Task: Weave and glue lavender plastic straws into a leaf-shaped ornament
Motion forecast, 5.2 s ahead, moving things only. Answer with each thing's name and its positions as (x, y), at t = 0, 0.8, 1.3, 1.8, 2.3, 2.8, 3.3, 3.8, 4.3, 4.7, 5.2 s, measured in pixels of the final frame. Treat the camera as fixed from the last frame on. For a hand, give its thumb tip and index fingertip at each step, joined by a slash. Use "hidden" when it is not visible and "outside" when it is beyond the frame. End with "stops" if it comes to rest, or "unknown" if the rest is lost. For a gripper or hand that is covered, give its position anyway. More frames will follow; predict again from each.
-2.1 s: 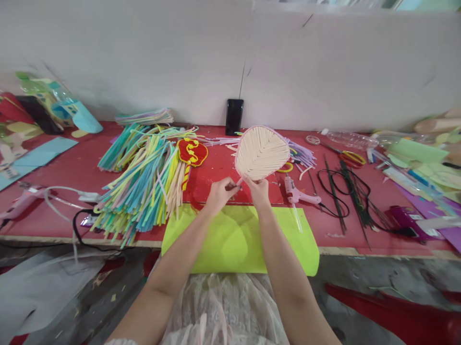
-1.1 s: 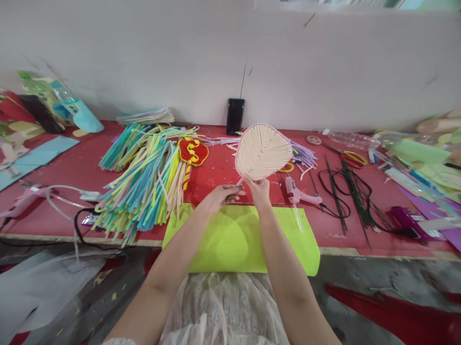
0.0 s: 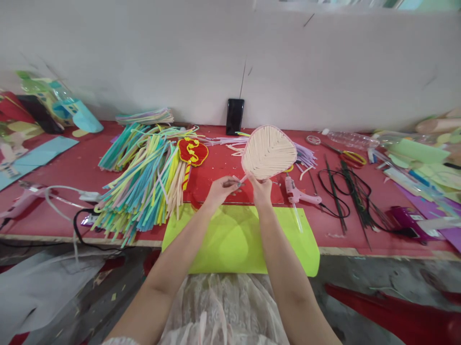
right hand: (247, 172)/(248, 168) (247, 172)/(248, 170) (247, 172)/(247, 170) (247, 172)/(248, 169) (248, 172)/(248, 169) (250, 171)/(251, 169) (247, 172)/(248, 171) (244, 174)/(245, 172) (242, 175)/(243, 172) (242, 175)/(242, 175) (244, 174)/(241, 179)

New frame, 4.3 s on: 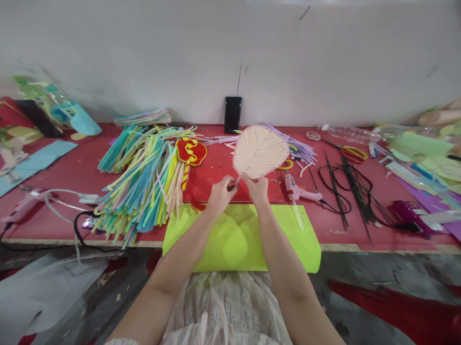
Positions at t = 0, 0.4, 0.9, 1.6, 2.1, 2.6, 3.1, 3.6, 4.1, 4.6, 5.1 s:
left hand: (236, 187)/(236, 186) (240, 186)/(237, 182) (237, 182)/(238, 180) (234, 184)/(235, 179) (234, 184)/(232, 181) (236, 181)/(231, 178) (237, 185)/(238, 183) (230, 178)/(229, 176) unknown

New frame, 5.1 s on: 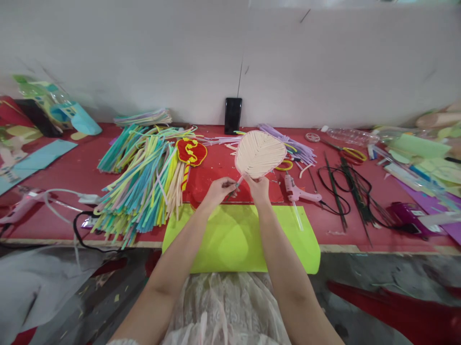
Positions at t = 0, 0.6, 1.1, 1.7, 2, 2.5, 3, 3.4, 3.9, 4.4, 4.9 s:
woven lavender and cream leaf ornament: (259, 156) (260, 157) (258, 156) (250, 145) (270, 161) (256, 157) (255, 156) (252, 155) (264, 154) (269, 153) (271, 154)
left hand: (241, 186)/(237, 187) (236, 188)/(237, 188) (236, 188)/(238, 186) (237, 185)/(234, 183) (245, 199)/(243, 198) (244, 192)/(242, 191) (243, 195)/(243, 194) (246, 194)/(242, 198) (245, 194)/(243, 198) (244, 190)/(243, 192) (246, 188)/(241, 185)
right hand: (242, 173)/(244, 171) (242, 174)/(242, 175) (241, 174)/(240, 176) (246, 180)/(235, 176) (251, 186)/(244, 188) (244, 180)/(242, 182) (245, 180)/(242, 182) (246, 175)/(242, 181) (251, 175)/(247, 180) (252, 174)/(248, 179) (251, 171)/(250, 176)

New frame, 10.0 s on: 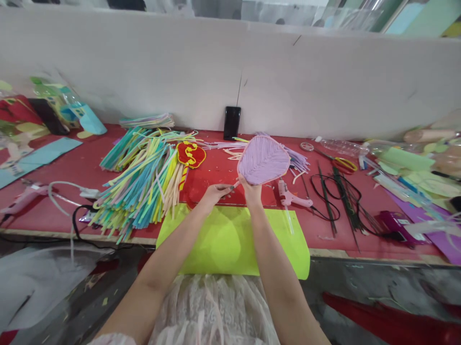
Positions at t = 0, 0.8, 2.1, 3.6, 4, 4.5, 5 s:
woven lavender and cream leaf ornament: (262, 162) (264, 162) (245, 163) (239, 164) (236, 167) (232, 169) (239, 165)
left hand: (234, 189)/(234, 188) (232, 187)/(235, 186) (236, 186)/(235, 187) (229, 180)/(227, 180) (225, 177)/(227, 175) (229, 181)/(226, 175) (225, 175)/(227, 176)

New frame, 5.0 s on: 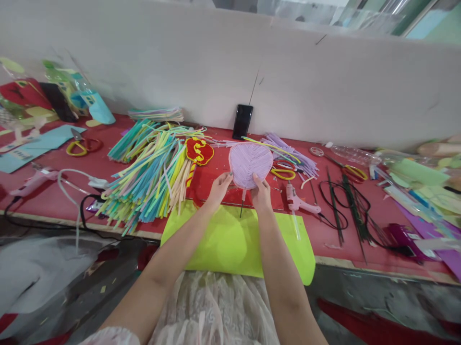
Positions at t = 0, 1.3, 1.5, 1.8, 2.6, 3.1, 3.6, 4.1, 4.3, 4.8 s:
left hand: (235, 175)/(236, 176) (225, 173)/(226, 182) (225, 175)/(227, 180) (225, 176)/(228, 180) (231, 178)/(225, 184) (230, 172)/(231, 174) (237, 179)/(235, 174) (239, 181)/(235, 174) (239, 180)/(236, 174) (243, 184)/(240, 177)

